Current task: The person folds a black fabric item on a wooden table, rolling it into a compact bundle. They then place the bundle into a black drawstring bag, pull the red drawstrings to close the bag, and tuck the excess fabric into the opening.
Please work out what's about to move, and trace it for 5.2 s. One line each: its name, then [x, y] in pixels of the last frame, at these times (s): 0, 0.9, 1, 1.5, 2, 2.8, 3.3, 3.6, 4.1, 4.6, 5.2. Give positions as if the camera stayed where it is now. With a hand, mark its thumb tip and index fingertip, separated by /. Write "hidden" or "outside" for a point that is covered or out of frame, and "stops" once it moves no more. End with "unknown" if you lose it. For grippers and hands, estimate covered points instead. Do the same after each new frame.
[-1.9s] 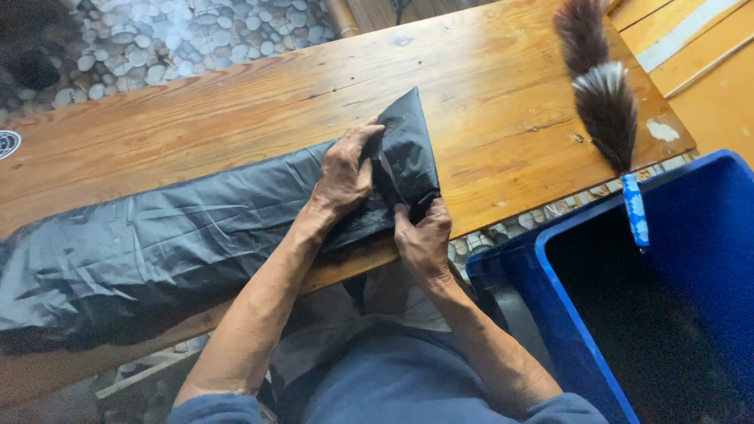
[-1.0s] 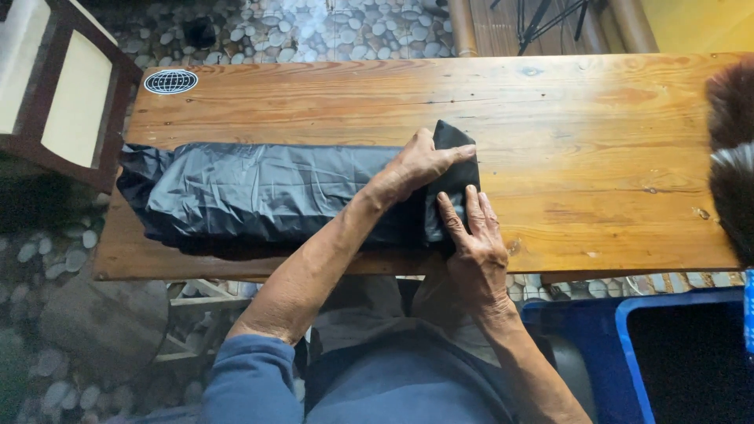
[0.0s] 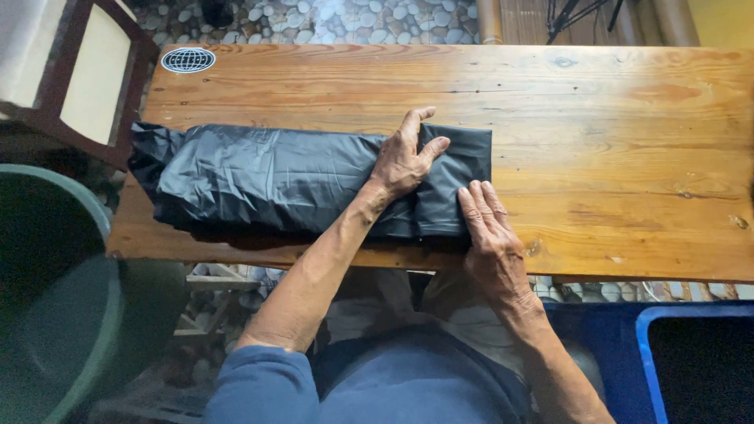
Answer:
left hand: [446, 141]/[434, 112] [443, 138]/[441, 120] [443, 139]/[442, 118] [439, 134]/[437, 116] [424, 133]/[434, 124] [452, 222]/[437, 150] [451, 222]/[435, 150] [453, 221]/[434, 148] [446, 239]/[421, 128] [446, 211]/[432, 153] [427, 248]/[429, 156]
right hand: [485, 241]/[459, 191] [468, 97]/[456, 100] [460, 97]/[453, 114] [430, 151]/[449, 120] [423, 165]/[441, 124] [463, 111]/[458, 109] [448, 116]/[457, 122] [468, 122]/[468, 108] [425, 168]/[429, 134] [437, 211]/[448, 169] [433, 179]/[459, 146]

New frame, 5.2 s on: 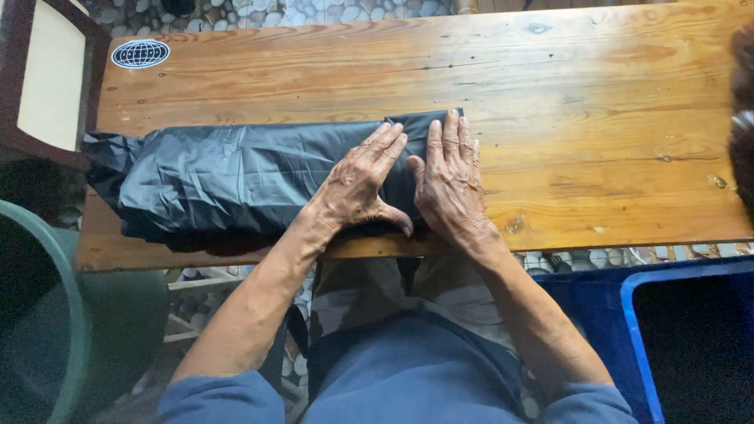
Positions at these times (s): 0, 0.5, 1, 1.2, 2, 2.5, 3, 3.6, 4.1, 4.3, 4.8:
black fabric cover: [280, 180] [280, 177] [295, 173] [340, 161] [416, 153] [398, 152] [412, 155] [408, 155] [404, 155] [395, 156] [387, 154]
left hand: [410, 234]/[404, 137] [410, 237]/[401, 138] [417, 237]/[391, 116] [473, 229]/[453, 103] [455, 178]/[397, 103] [499, 181]/[504, 115] [492, 168]/[481, 105] [487, 161]/[487, 114] [495, 162]/[501, 122] [524, 140]/[522, 128] [509, 162]/[501, 138]
right hand: [410, 162]/[435, 125] [437, 118]/[437, 109] [394, 151]/[395, 114] [442, 141]/[446, 103] [507, 133]/[515, 95] [507, 134]/[512, 97] [509, 137]/[508, 101] [511, 137]/[508, 103] [508, 140]/[509, 108] [515, 142]/[516, 117] [564, 137]/[595, 112]

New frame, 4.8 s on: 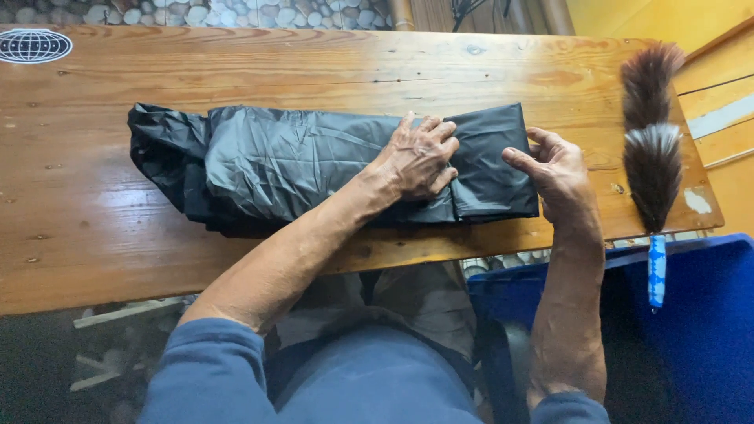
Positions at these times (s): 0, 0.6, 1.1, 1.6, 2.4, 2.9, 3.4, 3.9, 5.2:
black fabric cover: [338, 165] [300, 173] [295, 168] [295, 171] [297, 171] [302, 169] [301, 172] [329, 163] [325, 162]
left hand: [455, 174]/[447, 151] [398, 124]/[385, 108] [382, 102]/[375, 99] [387, 218]/[359, 161] [369, 230]/[366, 195] [387, 219]/[387, 132] [382, 231]/[377, 141] [416, 213]/[404, 127] [421, 216]/[410, 132]
right hand: [501, 151]/[524, 129] [418, 128]/[431, 117] [389, 137]/[390, 106] [384, 138]/[390, 106] [366, 146]/[377, 111] [371, 154]/[382, 109] [411, 106]/[420, 102] [404, 132]/[414, 99] [392, 113]/[379, 94]

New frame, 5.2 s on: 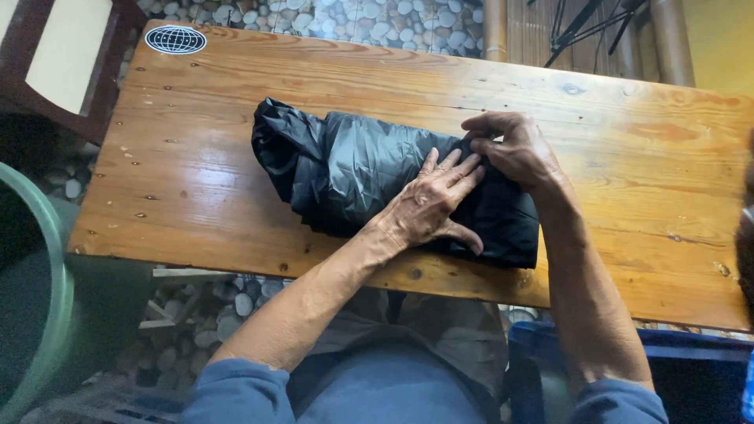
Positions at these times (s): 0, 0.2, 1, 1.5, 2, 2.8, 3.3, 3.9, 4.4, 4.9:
black fabric cover: [396, 183] [391, 181] [412, 186] [417, 176] [426, 180] [444, 188] stops
left hand: [481, 254]/[486, 168] [480, 251]/[483, 166] [379, 221]/[350, 223] [385, 161]/[341, 148] [371, 173]/[360, 146] [407, 228]/[417, 186] [452, 179]/[473, 156] [457, 194]/[465, 167] [454, 201]/[459, 175] [466, 181]/[456, 140]
right hand: [471, 146]/[462, 125] [474, 146]/[469, 127] [472, 154]/[486, 136] [479, 154]/[492, 138] [478, 155]/[494, 139] [475, 154]/[490, 138] [476, 157]/[488, 139] [490, 148]/[496, 135] [476, 149]/[487, 138] [470, 153]/[482, 145]

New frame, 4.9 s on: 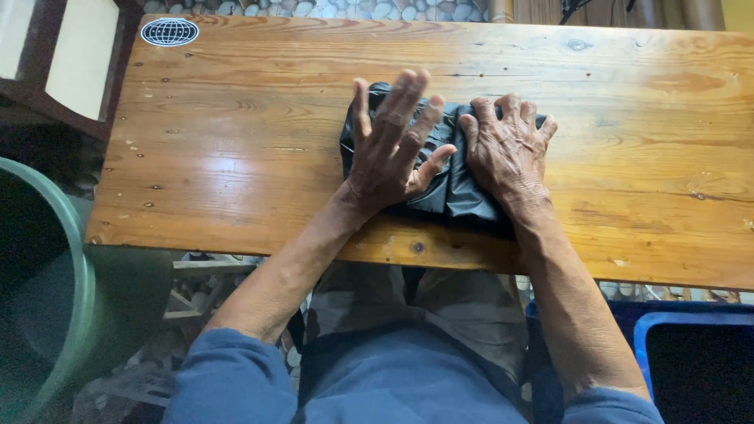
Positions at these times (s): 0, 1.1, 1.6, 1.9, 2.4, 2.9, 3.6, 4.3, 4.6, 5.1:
black fabric cover: [441, 159] [442, 163] [441, 158] [436, 157] [432, 153] [437, 159] [455, 160] [435, 155] [425, 162] [416, 160]
left hand: [456, 147]/[440, 102] [417, 140]/[466, 108] [434, 154]/[452, 122] [446, 162]/[455, 121] [425, 141]/[422, 80] [403, 126]/[370, 104] [417, 156]/[420, 120] [430, 152]/[418, 68] [376, 113]/[394, 108] [409, 150]/[403, 106]
right hand: [464, 120]/[477, 111] [479, 120]/[483, 93] [488, 104]/[491, 96] [468, 110]/[481, 94] [454, 116]/[473, 100] [456, 123]/[505, 91] [446, 123]/[515, 77] [431, 164]/[443, 82] [434, 146]/[465, 74] [432, 124]/[420, 86]

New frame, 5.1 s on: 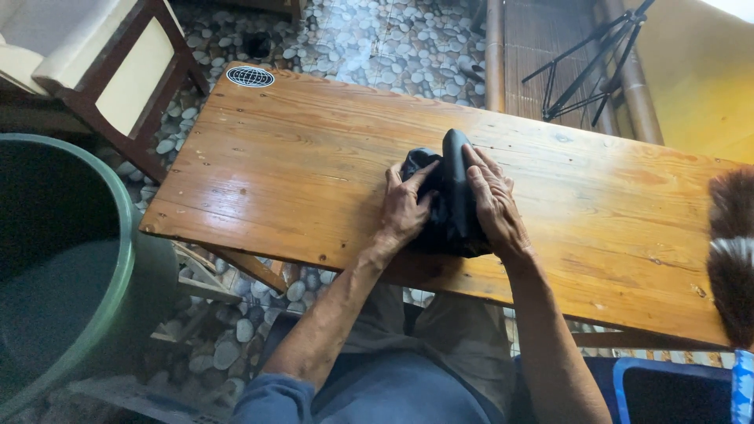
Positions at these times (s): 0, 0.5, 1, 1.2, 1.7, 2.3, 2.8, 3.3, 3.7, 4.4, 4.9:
black fabric cover: [448, 198] [444, 198] [435, 201] [435, 201] [437, 199] [436, 197] [439, 195] [444, 196] [446, 196] [455, 196] [482, 214]
left hand: [437, 193]/[438, 158] [431, 184]/[426, 159] [397, 174]/[397, 148] [421, 187]/[407, 149] [423, 194]/[424, 164] [414, 196]/[428, 176] [420, 209]/[421, 174] [427, 214]/[424, 172] [430, 239]/[423, 170] [451, 155]/[440, 161] [452, 244]/[434, 199]
right hand: [472, 168]/[462, 143] [451, 182]/[450, 153] [444, 187]/[443, 156] [444, 186]/[443, 156] [439, 189]/[437, 159] [428, 193]/[430, 161] [428, 193]/[430, 161] [425, 192]/[429, 159] [425, 191]/[428, 161] [411, 213]/[433, 177] [477, 232]/[490, 228]

